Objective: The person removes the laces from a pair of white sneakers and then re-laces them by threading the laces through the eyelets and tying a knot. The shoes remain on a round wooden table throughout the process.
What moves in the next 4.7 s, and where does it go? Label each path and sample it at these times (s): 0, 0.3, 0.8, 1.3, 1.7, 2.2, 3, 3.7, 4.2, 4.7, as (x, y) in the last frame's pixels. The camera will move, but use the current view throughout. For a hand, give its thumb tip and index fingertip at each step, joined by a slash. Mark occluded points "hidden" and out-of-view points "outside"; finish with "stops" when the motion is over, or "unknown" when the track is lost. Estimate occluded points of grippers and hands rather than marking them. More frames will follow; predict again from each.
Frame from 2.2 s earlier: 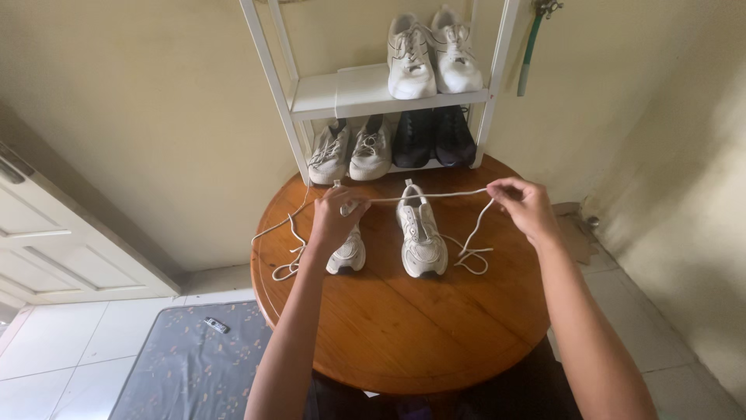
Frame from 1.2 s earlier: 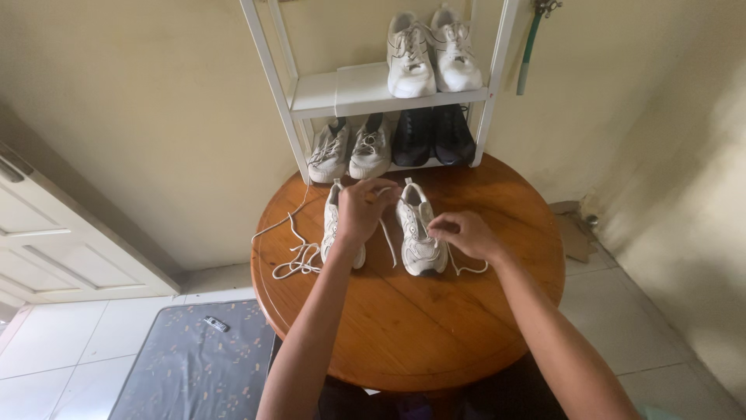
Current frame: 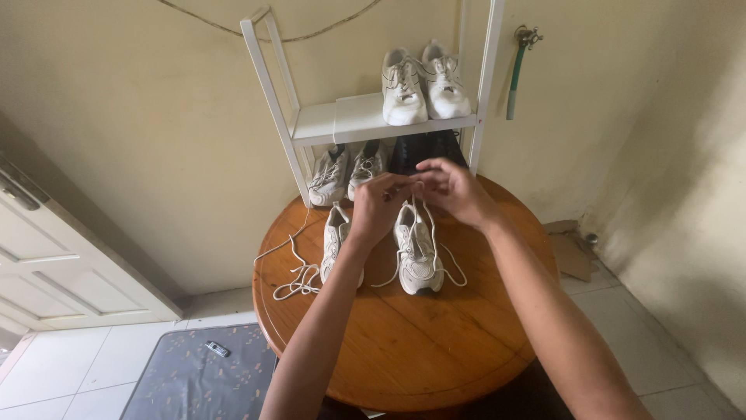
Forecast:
white shoelace: (420, 216) (403, 195) (397, 193) (419, 226) (418, 230) (423, 205) (416, 186) (434, 210) (421, 232) (415, 235)
left hand: (415, 188)/(412, 180) (378, 173)/(378, 166) (312, 180)/(312, 182) (382, 212)/(381, 201) (414, 211)/(412, 195) (425, 219)/(423, 205) (393, 201)/(390, 192) (427, 197)/(422, 190) (422, 197)/(419, 188) (415, 199)/(410, 192)
right hand: (417, 192)/(415, 174) (416, 228)/(417, 233) (468, 206)/(461, 202) (441, 217)/(435, 212) (431, 211)/(426, 202) (440, 186)/(439, 178) (474, 161)/(475, 157) (431, 186)/(435, 176) (429, 195)/(421, 186) (422, 216)/(419, 193)

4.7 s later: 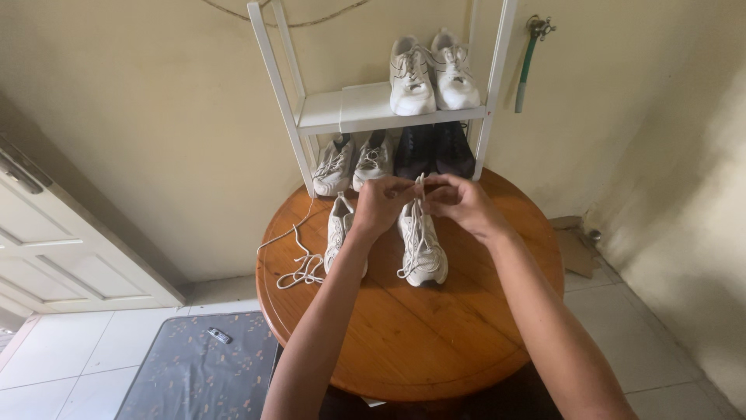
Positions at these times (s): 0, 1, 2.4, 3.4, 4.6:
white shoelace: (417, 228) (411, 232) (415, 191) (421, 190) (412, 206)
left hand: (418, 191)/(413, 184) (415, 195)/(412, 189) (395, 209)/(392, 193) (391, 190)/(393, 188) (390, 205)/(389, 204)
right hand: (425, 209)/(423, 185) (426, 206)/(425, 195) (476, 165)/(482, 154) (461, 178)/(467, 168) (461, 192)/(465, 184)

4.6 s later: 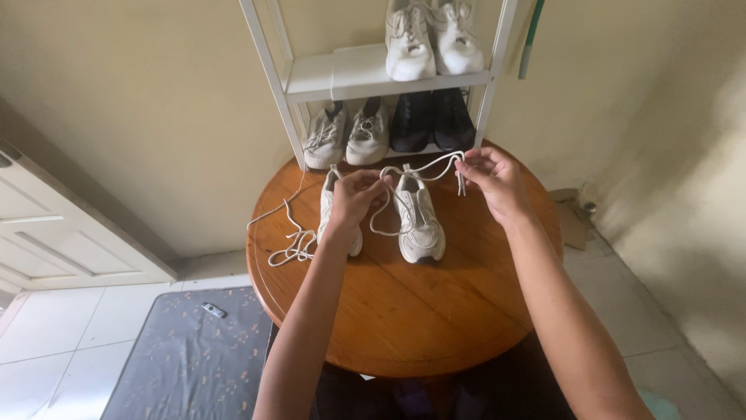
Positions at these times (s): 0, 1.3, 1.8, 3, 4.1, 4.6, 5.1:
white shoelace: (410, 181) (412, 235) (407, 255) (408, 252) (410, 266) stops
left hand: (387, 180)/(386, 179) (396, 229)/(405, 239) (386, 215)/(392, 222) (391, 223)/(384, 216) (429, 239)/(416, 220) (411, 229)/(414, 221) (409, 229)/(414, 222)
right hand: (463, 166)/(467, 157) (435, 204)/(441, 195) (416, 224)/(415, 221) (443, 193)/(441, 193) (427, 224)/(432, 219) (426, 222)/(425, 219) (427, 227)/(424, 223)

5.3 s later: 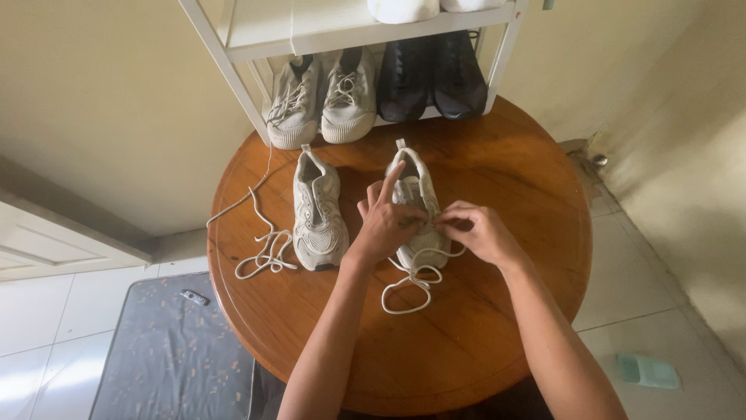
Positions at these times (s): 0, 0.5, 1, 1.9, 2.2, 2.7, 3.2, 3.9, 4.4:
left hand: (419, 232)/(425, 222) (419, 229)/(423, 221) (418, 222)/(419, 218) (419, 215)/(421, 208) (398, 204)/(401, 198) (372, 233)/(374, 235) (393, 213)/(395, 207) (408, 227)/(406, 217) (407, 229)/(406, 225)
right hand: (440, 231)/(435, 222) (436, 229)/(436, 217) (437, 227)/(436, 219) (431, 232)/(430, 218) (434, 223)/(434, 216) (442, 213)/(444, 205) (448, 205)/(452, 194) (430, 226)/(425, 216) (433, 227)/(425, 217)

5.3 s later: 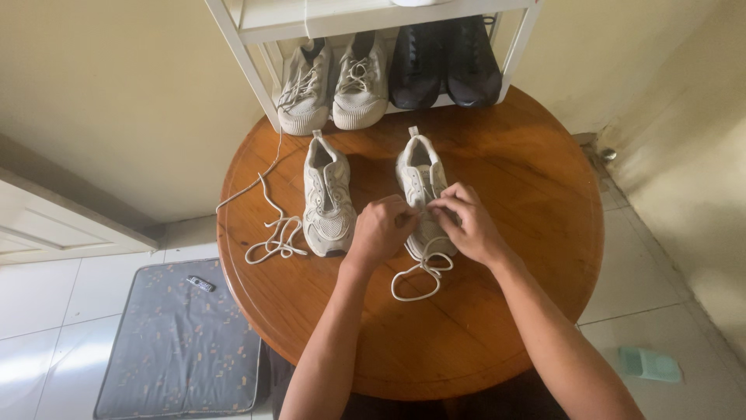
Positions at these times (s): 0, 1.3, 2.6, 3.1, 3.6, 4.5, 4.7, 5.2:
left hand: (419, 217)/(413, 215) (421, 219)/(411, 214) (431, 216)/(425, 199) (427, 206)/(428, 198) (427, 207)/(426, 201) (419, 203)/(426, 194) (419, 196)/(423, 189) (428, 200)/(429, 193)
right hand: (433, 215)/(432, 209) (432, 221)/(432, 209) (441, 194)/(441, 194) (440, 209)/(436, 201) (433, 206)/(431, 196) (437, 199)/(432, 192) (435, 202)/(432, 194) (439, 194)/(437, 187)

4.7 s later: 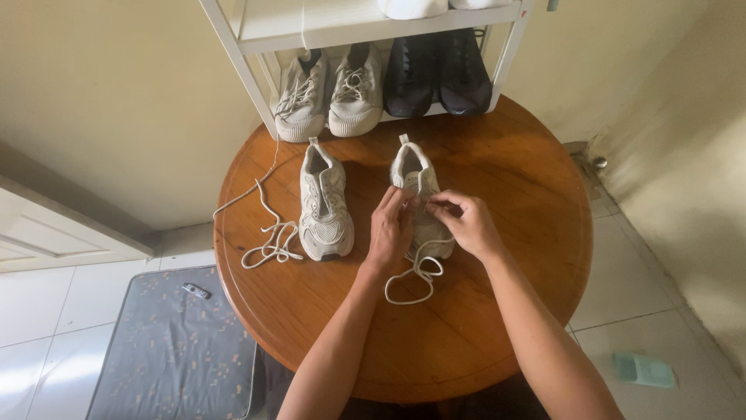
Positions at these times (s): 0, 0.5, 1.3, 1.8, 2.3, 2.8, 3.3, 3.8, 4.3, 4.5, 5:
white shoelace: (418, 267) (417, 267) (415, 268) (415, 268) (416, 268) (416, 266) (414, 265) (418, 251) (410, 187) (409, 194) (417, 194)
left hand: (415, 202)/(419, 196) (424, 206)/(424, 200) (420, 207)/(423, 197) (421, 208)/(422, 198) (420, 210)/(423, 200) (422, 207)/(419, 201) (422, 199)/(418, 197) (407, 135)/(404, 138) (374, 64)/(375, 72) (373, 113)/(370, 115) (403, 99)/(400, 102)
right hand: (431, 209)/(427, 201) (434, 201)/(432, 194) (432, 202)/(431, 194) (432, 205)/(428, 196) (431, 205)/(426, 199) (437, 222)/(426, 198) (434, 247)/(424, 194) (432, 252)/(430, 187) (435, 249)/(433, 193) (435, 247)/(431, 192) (427, 212)/(428, 187)

